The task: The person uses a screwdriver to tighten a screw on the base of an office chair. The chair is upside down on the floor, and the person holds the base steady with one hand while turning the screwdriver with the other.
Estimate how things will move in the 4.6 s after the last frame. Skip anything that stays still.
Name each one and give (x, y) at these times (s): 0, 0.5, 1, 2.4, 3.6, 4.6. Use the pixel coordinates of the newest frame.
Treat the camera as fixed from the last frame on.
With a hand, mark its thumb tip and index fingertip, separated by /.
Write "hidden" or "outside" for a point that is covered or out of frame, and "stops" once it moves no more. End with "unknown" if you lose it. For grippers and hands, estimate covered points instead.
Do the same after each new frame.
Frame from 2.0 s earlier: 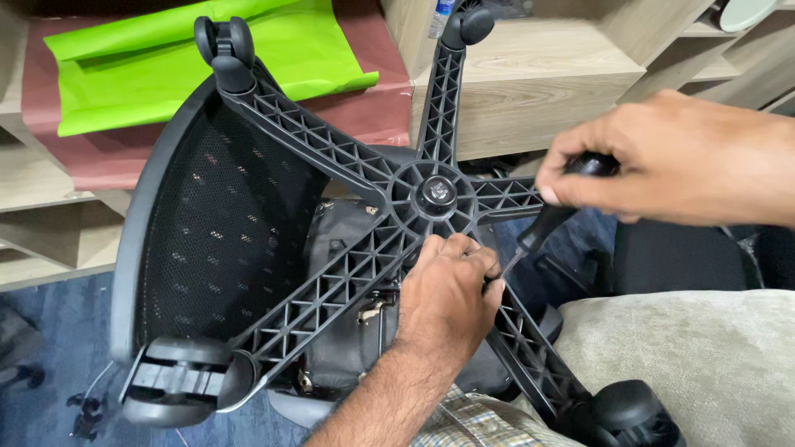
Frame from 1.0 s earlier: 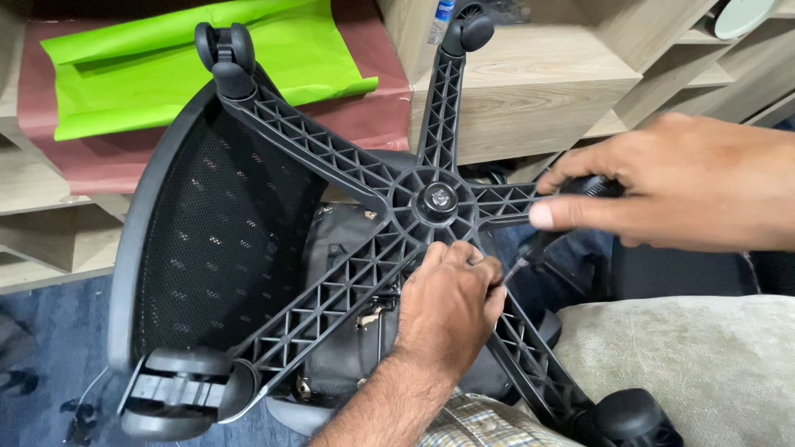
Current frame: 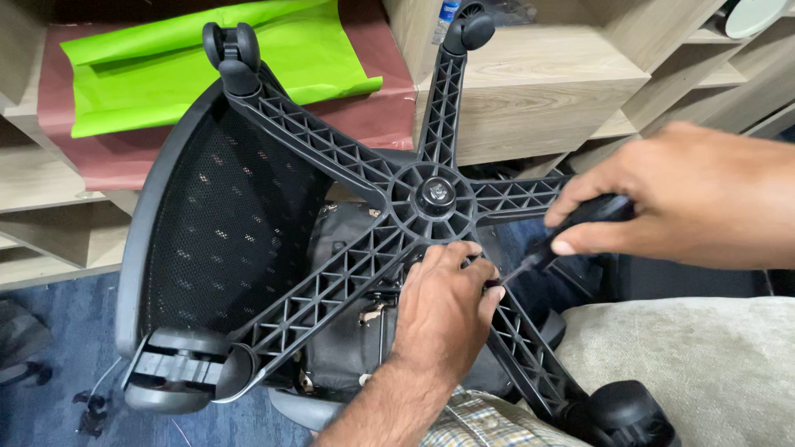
black-handled screwdriver: (553, 245) (556, 240) (531, 255) (531, 243) (555, 222) (503, 224)
left hand: (498, 292)/(489, 272) (486, 292)/(477, 277) (485, 292)/(476, 274) (485, 295)/(475, 271) (487, 271)/(490, 250) (477, 279)/(473, 249)
right hand: (552, 252)/(555, 227) (567, 245)/(566, 219) (547, 280)/(498, 249) (536, 252)/(524, 197) (554, 243)/(537, 195) (494, 247)/(457, 176)

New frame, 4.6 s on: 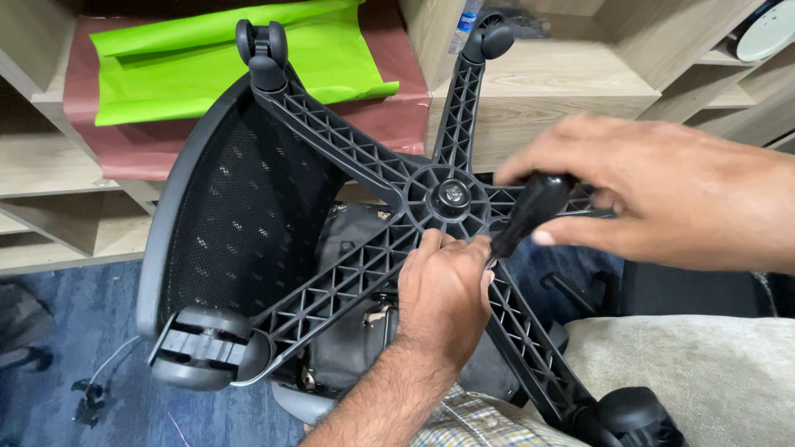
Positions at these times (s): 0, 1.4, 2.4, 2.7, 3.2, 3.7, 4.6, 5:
black-handled screwdriver: (523, 221) (524, 221) (522, 214) (538, 231) (542, 233) (556, 223) (583, 217) (585, 219)
left hand: (490, 278)/(487, 249) (545, 266)/(493, 245) (535, 266)/(508, 223) (536, 267)/(525, 211) (541, 269)/(524, 222) (518, 282)/(512, 237) (518, 274)/(509, 260) (521, 270)/(513, 260)
right hand: (515, 242)/(479, 175) (564, 229)/(550, 199) (553, 232)/(530, 181) (555, 254)/(515, 232) (552, 257)/(508, 226) (559, 238)/(548, 193) (606, 231)/(586, 191) (613, 240)/(583, 204)

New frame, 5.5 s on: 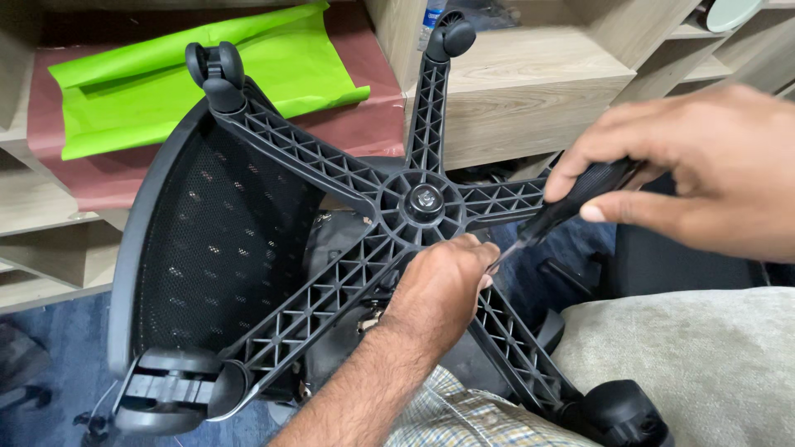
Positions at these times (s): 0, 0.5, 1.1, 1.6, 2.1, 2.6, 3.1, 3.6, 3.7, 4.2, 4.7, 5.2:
black-handled screwdriver: (554, 214) (520, 234) (522, 233) (522, 229) (516, 225) (513, 223) (509, 227) (515, 225) (513, 223) (513, 228) (513, 230) (515, 223)
left hand: (489, 278)/(491, 261) (499, 271)/(497, 233) (502, 270)/(502, 238) (501, 279)/(484, 253) (493, 275)/(478, 266) (491, 273)/(481, 262) (491, 268)/(483, 256) (487, 268)/(488, 256) (489, 266)/(485, 257) (491, 266)/(488, 255) (501, 272)/(473, 265) (487, 266)/(483, 259)
right hand: (588, 216)/(562, 184) (568, 250)/(538, 244) (541, 252)/(517, 217) (536, 246)/(524, 212) (537, 231)/(536, 198) (537, 228)/(524, 184) (530, 246)/(502, 212) (540, 234)/(505, 217) (527, 237)/(498, 201) (544, 239)/(515, 225) (518, 244)/(481, 220) (536, 236)/(508, 203)

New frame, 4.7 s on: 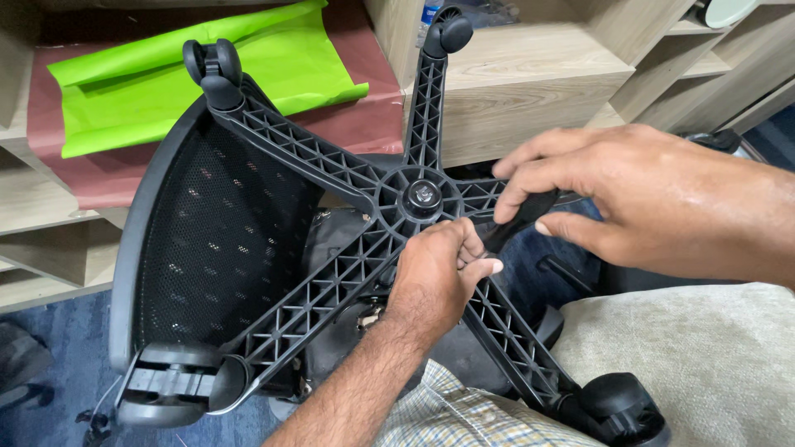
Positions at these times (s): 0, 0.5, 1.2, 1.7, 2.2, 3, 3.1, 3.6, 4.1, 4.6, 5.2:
black-handled screwdriver: (511, 225) (514, 218) (509, 219) (508, 217) (509, 216) (507, 212) (506, 212) (506, 207) (510, 211) (509, 211) (505, 215)
left hand: (500, 267)/(472, 260) (485, 262)/(482, 255) (502, 270)/(474, 253) (492, 267)/(470, 262) (491, 266)/(479, 265) (491, 259)/(480, 252) (493, 265)/(471, 257) (490, 258)/(485, 244) (487, 259)/(495, 230) (513, 268)/(495, 216) (531, 262)/(503, 204)
right hand: (516, 239)/(479, 215) (534, 231)/(506, 198) (526, 229)/(514, 193) (525, 230)/(517, 188) (523, 231)/(506, 188) (529, 221)/(497, 183) (526, 224)/(497, 187) (514, 218)/(498, 172) (522, 217)/(502, 175) (524, 220)/(503, 182) (534, 219)/(503, 195)

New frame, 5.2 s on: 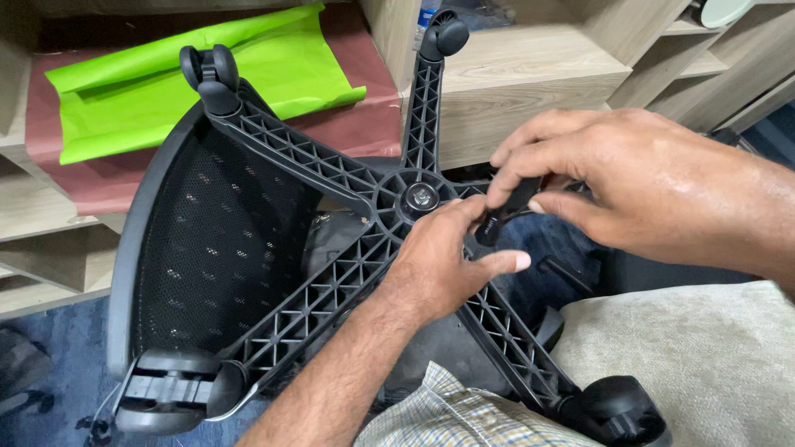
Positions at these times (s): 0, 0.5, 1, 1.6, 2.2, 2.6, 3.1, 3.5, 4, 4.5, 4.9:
black-handled screwdriver: (501, 215) (498, 206) (509, 205) (500, 205) (503, 204) (503, 201) (502, 197) (510, 209) (514, 214) stops
left hand: (527, 262)/(499, 205) (517, 255)/(481, 228) (508, 258)/(492, 218) (513, 258)/(485, 208) (513, 254)/(487, 205) (514, 250)/(502, 209) (499, 252)/(496, 207) (502, 243)/(505, 201) (515, 245)/(510, 202) (511, 246)/(511, 196) (526, 253)/(507, 207)
right hand: (530, 219)/(498, 196) (523, 201)/(505, 164) (515, 202)/(499, 154) (526, 205)/(512, 162) (522, 212)/(505, 170) (517, 203)/(500, 153) (521, 196)/(504, 142) (536, 202)/(500, 170) (541, 208)/(517, 187) (531, 212)/(496, 189) (538, 223)/(515, 187)

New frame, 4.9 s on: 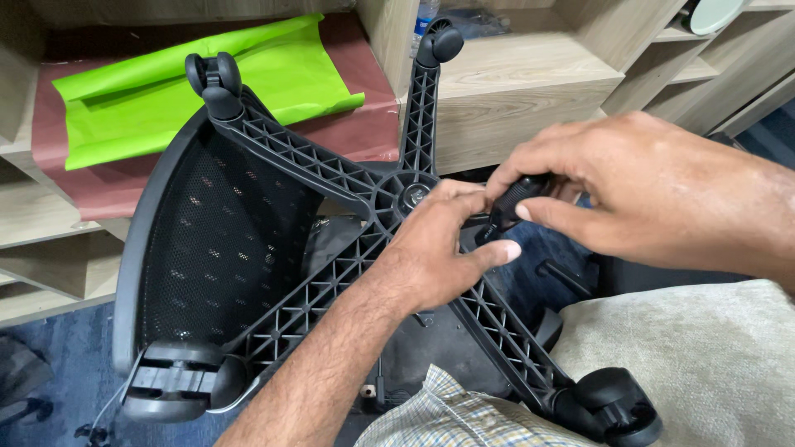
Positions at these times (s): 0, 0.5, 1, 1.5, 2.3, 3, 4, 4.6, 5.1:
left hand: (519, 249)/(500, 205) (520, 252)/(497, 188) (520, 252)/(494, 191) (519, 263)/(489, 229) (507, 247)/(500, 210) (512, 261)/(488, 215) (504, 264)/(479, 225) (519, 240)/(503, 182) (510, 249)/(498, 194)
right hand: (530, 219)/(508, 185) (535, 213)/(500, 171) (523, 216)/(498, 175) (523, 229)/(503, 193) (524, 228)/(505, 191) (530, 216)/(512, 184) (509, 230)/(492, 208) (522, 225)/(500, 198) (521, 225)/(499, 205)

